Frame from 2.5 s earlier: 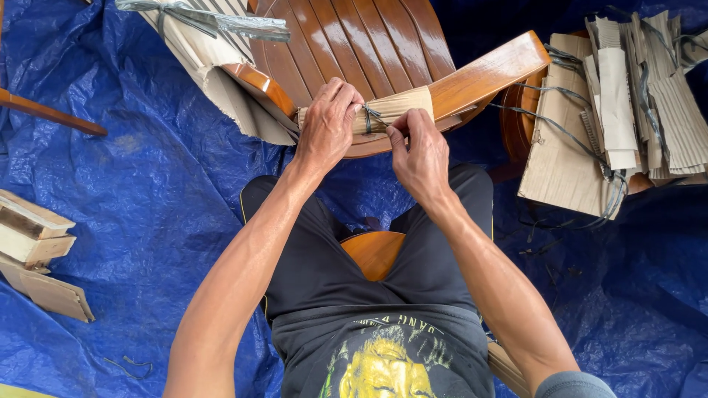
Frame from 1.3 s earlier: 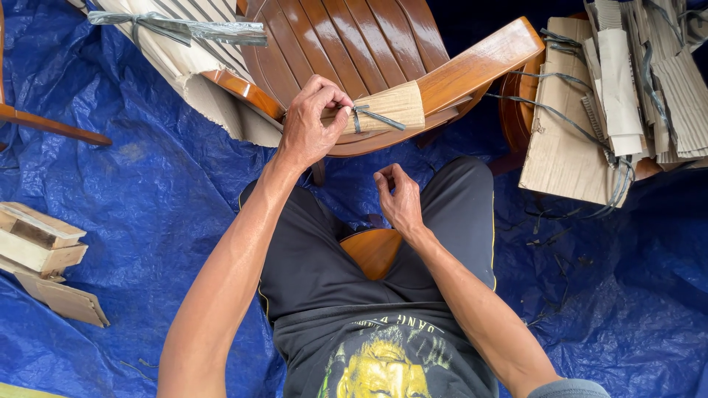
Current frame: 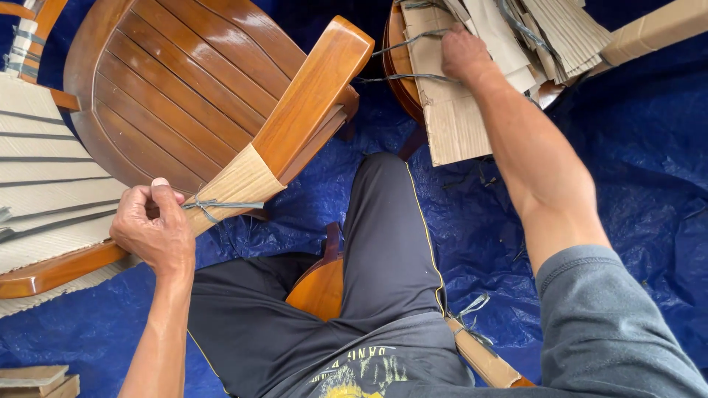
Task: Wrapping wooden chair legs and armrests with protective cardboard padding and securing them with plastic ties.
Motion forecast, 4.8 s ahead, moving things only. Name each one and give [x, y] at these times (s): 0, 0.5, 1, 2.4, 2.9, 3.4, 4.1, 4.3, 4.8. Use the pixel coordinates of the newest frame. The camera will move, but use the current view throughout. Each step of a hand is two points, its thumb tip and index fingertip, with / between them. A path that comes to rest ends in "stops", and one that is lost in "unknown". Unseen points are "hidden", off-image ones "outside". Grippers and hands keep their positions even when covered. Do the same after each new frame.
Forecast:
grey plastic tie: hidden hidden hidden hidden hidden hidden [211, 162] [217, 103] [217, 97]
small bunch of grey plastic ties: hidden hidden hidden hidden hidden hidden [162, 127] [179, 125] [171, 119]
wavy dark plastic tie: [426, 35] [447, 65] [465, 90] [466, 107] stops
left hand: [158, 182]/[174, 204] [164, 180]/[179, 203] [163, 182]/[177, 202] [171, 174]/[176, 194] [159, 175]/[168, 192] [262, 203]/[226, 123] [123, 120]/[156, 96] [110, 102]/[144, 77] [116, 95]/[111, 113]

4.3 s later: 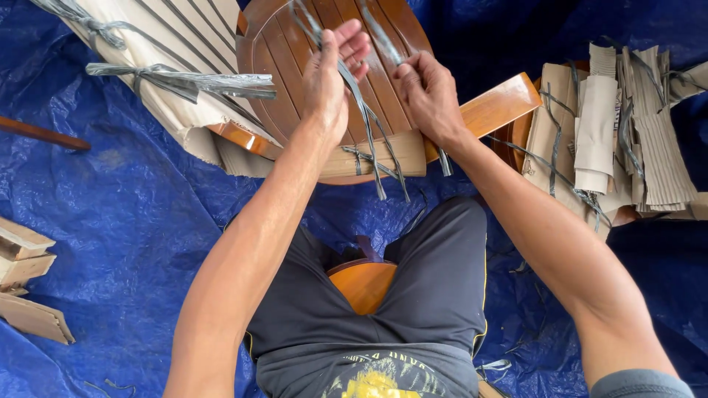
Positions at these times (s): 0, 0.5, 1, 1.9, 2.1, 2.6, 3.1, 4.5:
grey plastic tie: [403, 69] [403, 64] [477, 75] [348, 197] [345, 180] [343, 190] [344, 191] [360, 137]
small bunch of grey plastic ties: [345, 75] [317, 70] [315, 136] stops
left hand: [327, 32]/[356, 25] [304, 32]/[281, 45] [354, 172]/[339, 133] [334, 170]/[334, 160] [333, 166]/[332, 159] [335, 164]/[332, 154] [333, 162]/[331, 154] [359, 151]/[363, 136]
right hand: [399, 68]/[396, 81] [408, 59]/[407, 75] [476, 67]/[466, 75] [348, 180]/[345, 182] [346, 180]/[346, 182] [344, 189]/[345, 189] [347, 180]/[340, 182] [369, 174]/[363, 186]

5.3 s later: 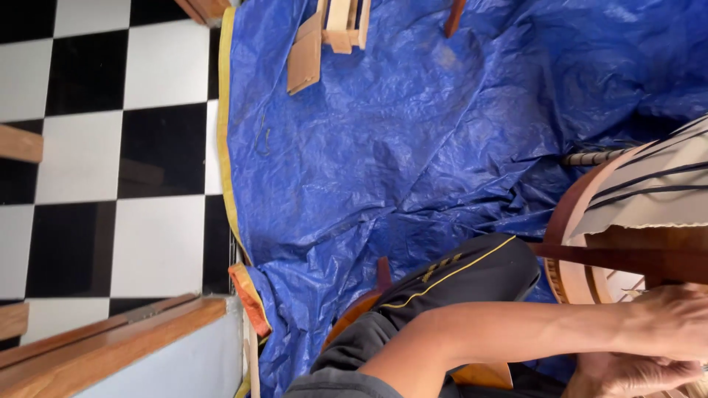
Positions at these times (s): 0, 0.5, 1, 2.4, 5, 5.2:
right hand: outside/[702, 341] [707, 317]/outside outside/[689, 328] [605, 305]/[595, 302] unknown

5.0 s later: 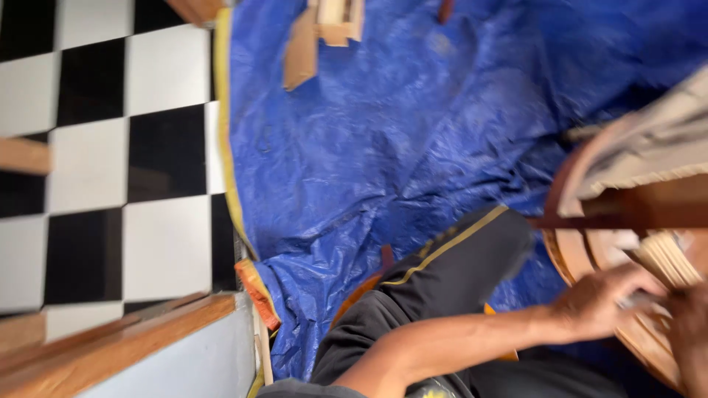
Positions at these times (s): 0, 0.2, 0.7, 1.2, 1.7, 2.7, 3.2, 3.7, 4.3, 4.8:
grey plastic tie: hidden hidden [642, 260] [658, 263] [627, 266] [599, 315] [614, 299] [620, 295] [616, 317] [658, 296]
left hand: [653, 303]/[646, 296] [616, 280]/[634, 276] [628, 279]/[624, 271] [637, 285]/[642, 284] [613, 283]/[601, 292] [569, 288]/[582, 294] [587, 283]/[598, 288] [595, 277]/[603, 282] [555, 290]/[562, 296] [645, 310]/[639, 294]

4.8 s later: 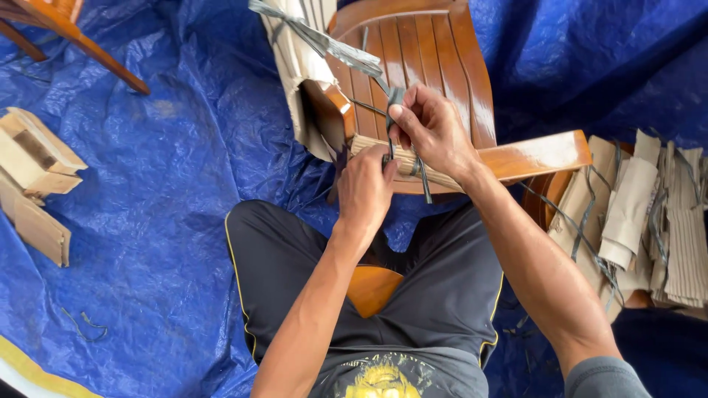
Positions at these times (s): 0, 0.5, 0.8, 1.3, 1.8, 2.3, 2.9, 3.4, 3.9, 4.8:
grey plastic tie: [392, 144] [377, 144] [375, 151] [380, 158] [380, 161] [377, 163] [380, 175] [374, 157] [390, 161] [374, 165]
left hand: [397, 158]/[388, 150] [385, 156]/[376, 159] [385, 160]/[375, 164] [381, 161]/[377, 159] [365, 174]/[354, 160] [389, 172]/[377, 163] [379, 168]/[373, 167] [364, 161]/[369, 170] [362, 174]/[372, 177] [367, 174]/[377, 177]
right hand: [393, 108]/[402, 117] [396, 157]/[390, 145] [392, 170]/[387, 154] [391, 168]/[385, 156] [395, 168]/[391, 162] [386, 166]/[386, 161] [390, 169]/[388, 161] [398, 158]/[393, 151] [398, 129]/[404, 132] [398, 146]/[397, 140]

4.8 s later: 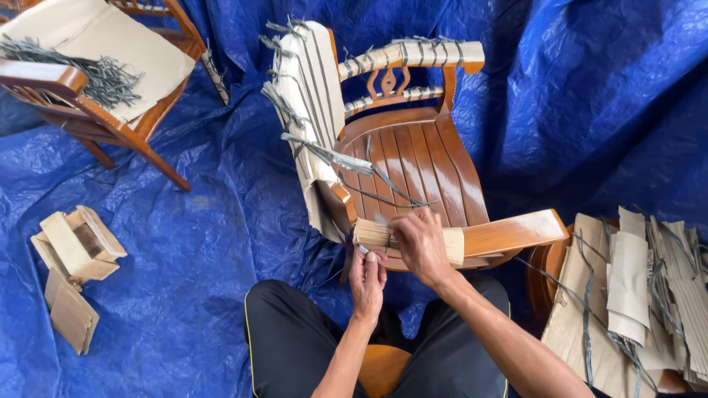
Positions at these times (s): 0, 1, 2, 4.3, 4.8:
grey plastic tie: [376, 245] [389, 226] [378, 243] [382, 227] [382, 227]
left hand: [371, 252]/[380, 255] [379, 233]/[381, 220] [379, 236]/[368, 222] unknown
right hand: [395, 229]/[393, 225] [389, 235]/[396, 234] [387, 243]/[388, 233] [378, 323]/[380, 320] [378, 322]/[380, 319]

